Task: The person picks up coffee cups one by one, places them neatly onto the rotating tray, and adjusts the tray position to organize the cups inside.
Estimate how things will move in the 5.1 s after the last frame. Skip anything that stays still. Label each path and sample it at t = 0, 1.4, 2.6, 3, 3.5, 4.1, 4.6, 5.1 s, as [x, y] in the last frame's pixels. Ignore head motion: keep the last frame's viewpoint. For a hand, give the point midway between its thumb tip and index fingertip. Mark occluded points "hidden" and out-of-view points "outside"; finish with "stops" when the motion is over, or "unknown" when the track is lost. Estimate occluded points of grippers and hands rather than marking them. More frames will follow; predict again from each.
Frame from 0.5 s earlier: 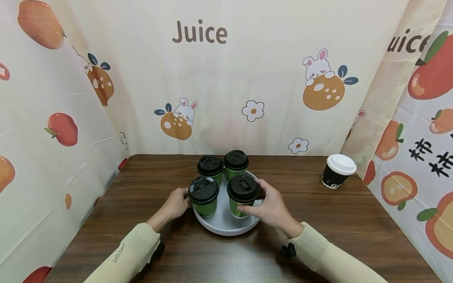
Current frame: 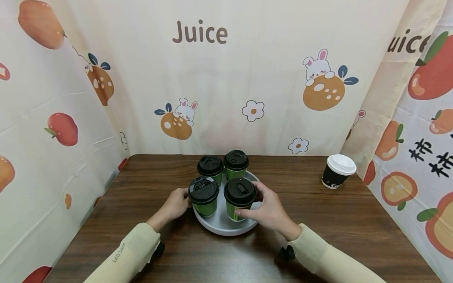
green coffee cup with black lid: [239, 200] [234, 208] stops
right hand: [239, 200] [234, 209] [234, 212] [236, 210] [243, 208] [251, 203] [255, 195] [259, 188]

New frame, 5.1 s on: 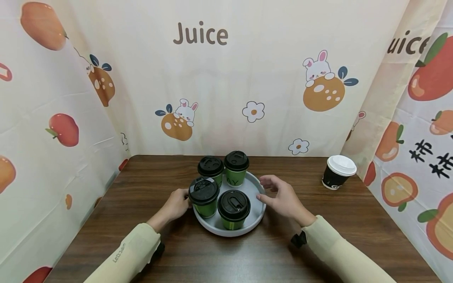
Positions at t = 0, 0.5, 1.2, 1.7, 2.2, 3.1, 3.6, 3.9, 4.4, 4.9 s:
left hand: [194, 200] [194, 200] [193, 200] [193, 200] [193, 200] [192, 200] [192, 199] [193, 195] [188, 189] [184, 190]
right hand: [259, 189] [261, 183] [263, 179] [261, 178] [257, 178] [255, 179] [255, 180] [256, 181] [258, 184] [259, 186]

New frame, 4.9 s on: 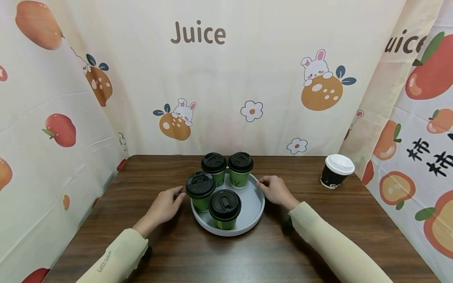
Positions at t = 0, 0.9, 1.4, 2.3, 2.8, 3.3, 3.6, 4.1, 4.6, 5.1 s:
green coffee cup with black lid: [225, 210] [221, 209] [219, 209] [215, 207] [211, 206] [210, 205] [209, 204] [207, 203] [207, 202] [205, 200]
green coffee cup with black lid: [201, 192] [200, 188] [200, 186] [201, 183] [203, 180] [204, 179] [204, 178] [205, 177] [206, 175] [208, 173]
green coffee cup with black lid: [214, 169] [217, 168] [219, 168] [222, 167] [225, 167] [226, 167] [227, 167] [229, 167] stops
green coffee cup with black lid: [240, 170] [243, 172] [244, 172] [247, 175] [249, 177] [250, 178] [251, 178] [251, 180] stops
right hand: [258, 185] [260, 189] [261, 191] [263, 195] [265, 198] [265, 201] [265, 202] [265, 204] [265, 206] [266, 209]

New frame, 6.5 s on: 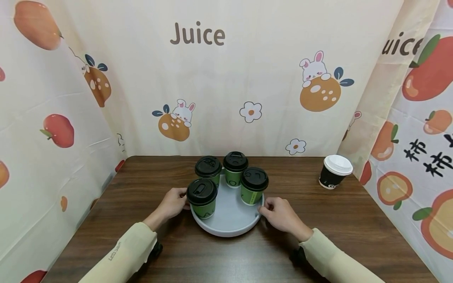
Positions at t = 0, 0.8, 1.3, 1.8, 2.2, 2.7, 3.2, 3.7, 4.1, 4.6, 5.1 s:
right hand: [264, 213] [276, 193] [290, 183] [307, 180] [320, 180] [334, 181] [340, 178] stops

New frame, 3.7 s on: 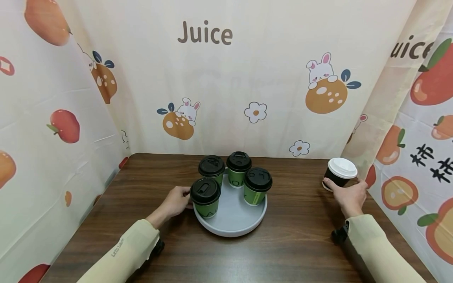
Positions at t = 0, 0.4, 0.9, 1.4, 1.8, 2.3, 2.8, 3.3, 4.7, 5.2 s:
black coffee cup with white lid: [339, 175] [339, 175] [339, 174] [339, 174] [339, 175] [339, 175] [338, 175] [335, 175] [319, 176] [314, 178]
right hand: [346, 179] [343, 178] [343, 178] [344, 179] [345, 178] [345, 177] [344, 177] [341, 177] [322, 181] [317, 182]

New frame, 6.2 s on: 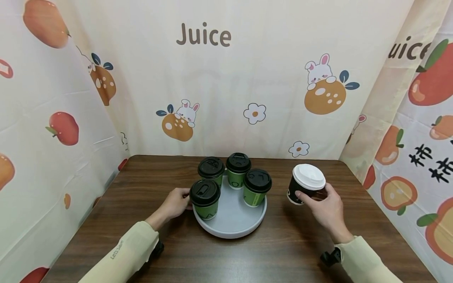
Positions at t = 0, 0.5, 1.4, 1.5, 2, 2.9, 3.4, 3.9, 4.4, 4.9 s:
black coffee cup with white lid: [305, 184] [300, 188] [292, 194] [292, 194] [289, 196] [280, 202] [275, 203] [270, 203] [266, 205] [261, 205]
right hand: [307, 189] [302, 192] [294, 199] [293, 199] [290, 202] [280, 207] [275, 209] [271, 209] [266, 211] [262, 211]

